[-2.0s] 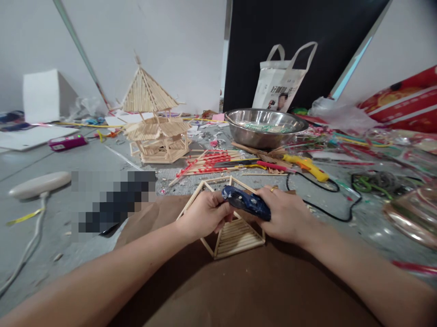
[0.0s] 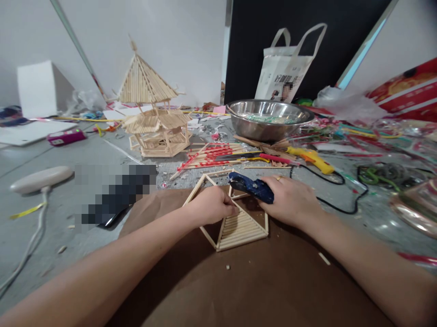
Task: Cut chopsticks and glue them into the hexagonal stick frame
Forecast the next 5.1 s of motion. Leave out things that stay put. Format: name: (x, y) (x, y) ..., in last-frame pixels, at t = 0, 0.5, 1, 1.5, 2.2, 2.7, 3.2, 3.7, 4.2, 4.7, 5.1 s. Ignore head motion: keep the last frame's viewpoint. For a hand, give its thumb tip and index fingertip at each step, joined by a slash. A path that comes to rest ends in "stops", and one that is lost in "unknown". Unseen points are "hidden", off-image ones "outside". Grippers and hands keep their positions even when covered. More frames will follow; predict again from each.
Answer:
blue cutting pliers: (253, 186) (253, 187) (253, 187) (253, 187) (255, 184) (255, 184) (255, 185) (261, 180) (261, 185) (254, 192) (253, 194)
long wooden chopstick: hidden hidden hidden hidden (235, 208) (235, 208) (237, 203) (240, 197) (240, 184) (230, 193) hidden
left hand: (238, 210)/(230, 217) (240, 213)/(234, 214) (237, 210)/(230, 217) (236, 211)/(232, 214) (235, 211)/(233, 214) (236, 211)/(233, 215) (236, 210)/(232, 216) (239, 198)/(235, 204) (237, 186)/(238, 183) (228, 177)/(226, 186) (237, 187)/(233, 194)
right hand: (262, 197)/(261, 183) (261, 197)/(260, 183) (260, 197)/(259, 182) (261, 197)/(260, 183) (262, 195)/(262, 180) (261, 194)/(262, 179) (261, 195)/(262, 179) (265, 192)/(266, 171) (261, 194)/(262, 174) (259, 199)/(258, 177) (258, 201)/(256, 178)

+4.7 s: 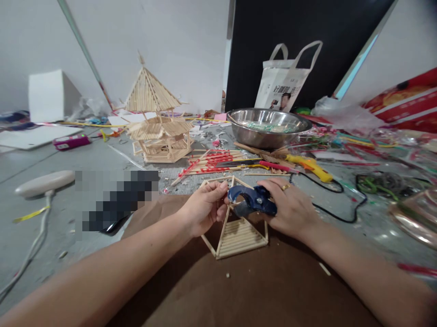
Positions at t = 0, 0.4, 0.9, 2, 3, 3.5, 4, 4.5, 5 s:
blue cutting pliers: (254, 199) (253, 201) (252, 202) (264, 200) (262, 208) (254, 197) stops
long wooden chopstick: (231, 200) hidden hidden (301, 254) stops
short cut chopstick piece: hidden hidden hidden (231, 200) (237, 208) (232, 197) (233, 202) stops
left hand: (228, 184)/(227, 193) (237, 194)/(233, 201) (236, 193)/(232, 202) (233, 190)/(228, 203) (239, 208)/(244, 207) (235, 199)/(238, 201) (233, 204)/(237, 208) (233, 206)/(238, 207) (234, 205)/(236, 210)
right hand: (258, 206)/(258, 184) (257, 208)/(256, 185) (260, 206)/(257, 189) (258, 210)/(258, 191) (264, 212)/(257, 194) (258, 206)/(255, 188) (252, 211)/(253, 190) stops

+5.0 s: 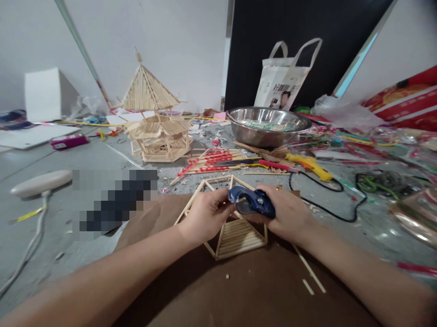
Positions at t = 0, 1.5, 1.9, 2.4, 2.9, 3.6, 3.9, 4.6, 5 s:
blue cutting pliers: (253, 200) (259, 193) (257, 193) (252, 201) (261, 193) (253, 200) stops
short cut chopstick piece: (234, 203) (231, 184) (231, 192) (231, 205) (242, 197) (237, 201) (238, 203) (236, 206) (235, 207)
left hand: (234, 204)/(235, 210) (236, 190)/(231, 194) (229, 186)/(229, 190) (232, 193)/(236, 198) (241, 203)/(236, 205) (232, 208)/(237, 210) (232, 207)/(236, 209) (236, 211)/(236, 213) (240, 211)/(237, 214)
right hand: (250, 212)/(253, 191) (262, 202)/(260, 185) (258, 203)/(258, 184) (258, 205)/(257, 187) (260, 203)/(260, 183) (254, 208)/(256, 189) (254, 210)/(255, 189) (254, 212)/(255, 194) (256, 210)/(257, 196)

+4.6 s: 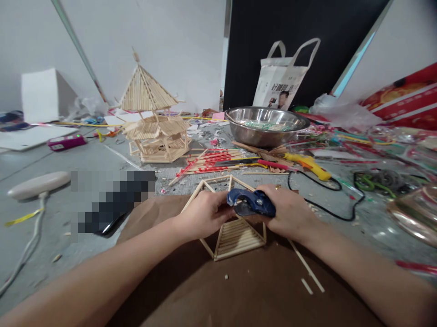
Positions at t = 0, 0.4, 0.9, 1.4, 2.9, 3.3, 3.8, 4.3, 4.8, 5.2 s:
blue cutting pliers: (253, 202) (253, 201) (252, 200) (263, 178) (283, 193) stops
yellow hot glue gun: (309, 164) (309, 164) (309, 164) (309, 164) (309, 164) (309, 164) (304, 159) (321, 140) (268, 177) (246, 197)
hexagonal stick frame: (225, 223) (225, 223) (225, 223) (225, 223) (226, 230) (227, 224) (227, 224) (217, 219) (214, 212) (213, 211)
short cut chopstick piece: (234, 206) (234, 207) (234, 205) (238, 202) (240, 212) (236, 208) (236, 213) (226, 199) (214, 196) (217, 203)
left hand: (235, 211)/(234, 213) (238, 211)/(236, 214) (237, 210)/(235, 213) (238, 209)/(234, 216) (240, 217)/(235, 219) (234, 211)/(232, 215) (234, 215)/(235, 220) (225, 202)/(223, 207) (216, 193)/(214, 198) (217, 200)/(214, 204)
right hand: (252, 212)/(254, 194) (255, 209)/(256, 195) (256, 206)/(259, 197) (262, 187)/(273, 177) (246, 211)/(245, 213) (306, 156)/(305, 155) (308, 166)/(312, 163) (327, 149)/(329, 149) (280, 194)/(276, 194) (257, 212)/(255, 214)

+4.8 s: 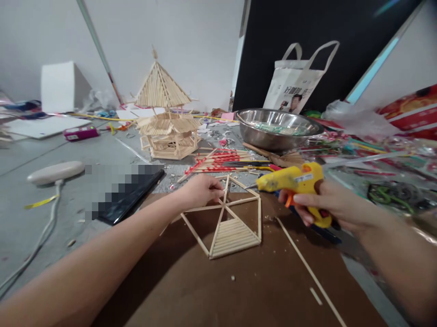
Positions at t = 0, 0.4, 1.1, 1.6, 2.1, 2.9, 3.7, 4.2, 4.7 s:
yellow hot glue gun: (298, 183) (265, 200) (260, 201) (270, 199) (266, 206) (268, 207) (281, 190) (287, 182) (282, 185)
short cut chopstick piece: (223, 196) (226, 203) (226, 199) (226, 189) (226, 191) (226, 191) (228, 189) (228, 187) (233, 187)
left hand: (226, 193)/(222, 198) (227, 200)/(223, 204) (230, 196)/(225, 200) (225, 180)/(222, 183) (227, 178)/(222, 185) (228, 179)/(222, 186) (229, 180)/(222, 187) (232, 189)/(228, 194) (233, 191)/(229, 196)
right hand: (293, 200)/(288, 199) (268, 216)/(264, 217) (267, 210)/(267, 223) (271, 212)/(265, 202) (268, 215)/(264, 201) (270, 215)/(267, 201) unknown

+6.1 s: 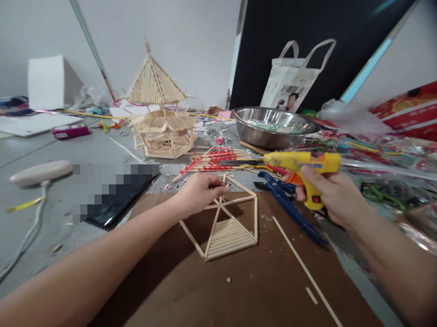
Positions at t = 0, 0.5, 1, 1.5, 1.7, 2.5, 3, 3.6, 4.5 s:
yellow hot glue gun: (306, 166) (324, 168) (315, 178) (324, 183) stops
short cut chopstick piece: (225, 183) (228, 196) (227, 206) (247, 198) (250, 200) (251, 201) (245, 203) (225, 217) (224, 217)
left hand: (228, 190)/(224, 195) (233, 200)/(226, 205) (233, 206)/(224, 209) (245, 197)/(239, 201) (251, 203)/(246, 205) (256, 207)/(248, 211) (248, 207)/(240, 211) (230, 215)/(225, 216) (229, 218)/(225, 218)
right hand: (303, 168)/(294, 177) (325, 162)/(325, 175) (321, 169)/(334, 176) (257, 200)/(253, 202) (253, 207)/(246, 206) (250, 213)/(241, 208) (250, 211)/(244, 211) (248, 213)/(244, 216) (245, 218)/(243, 218)

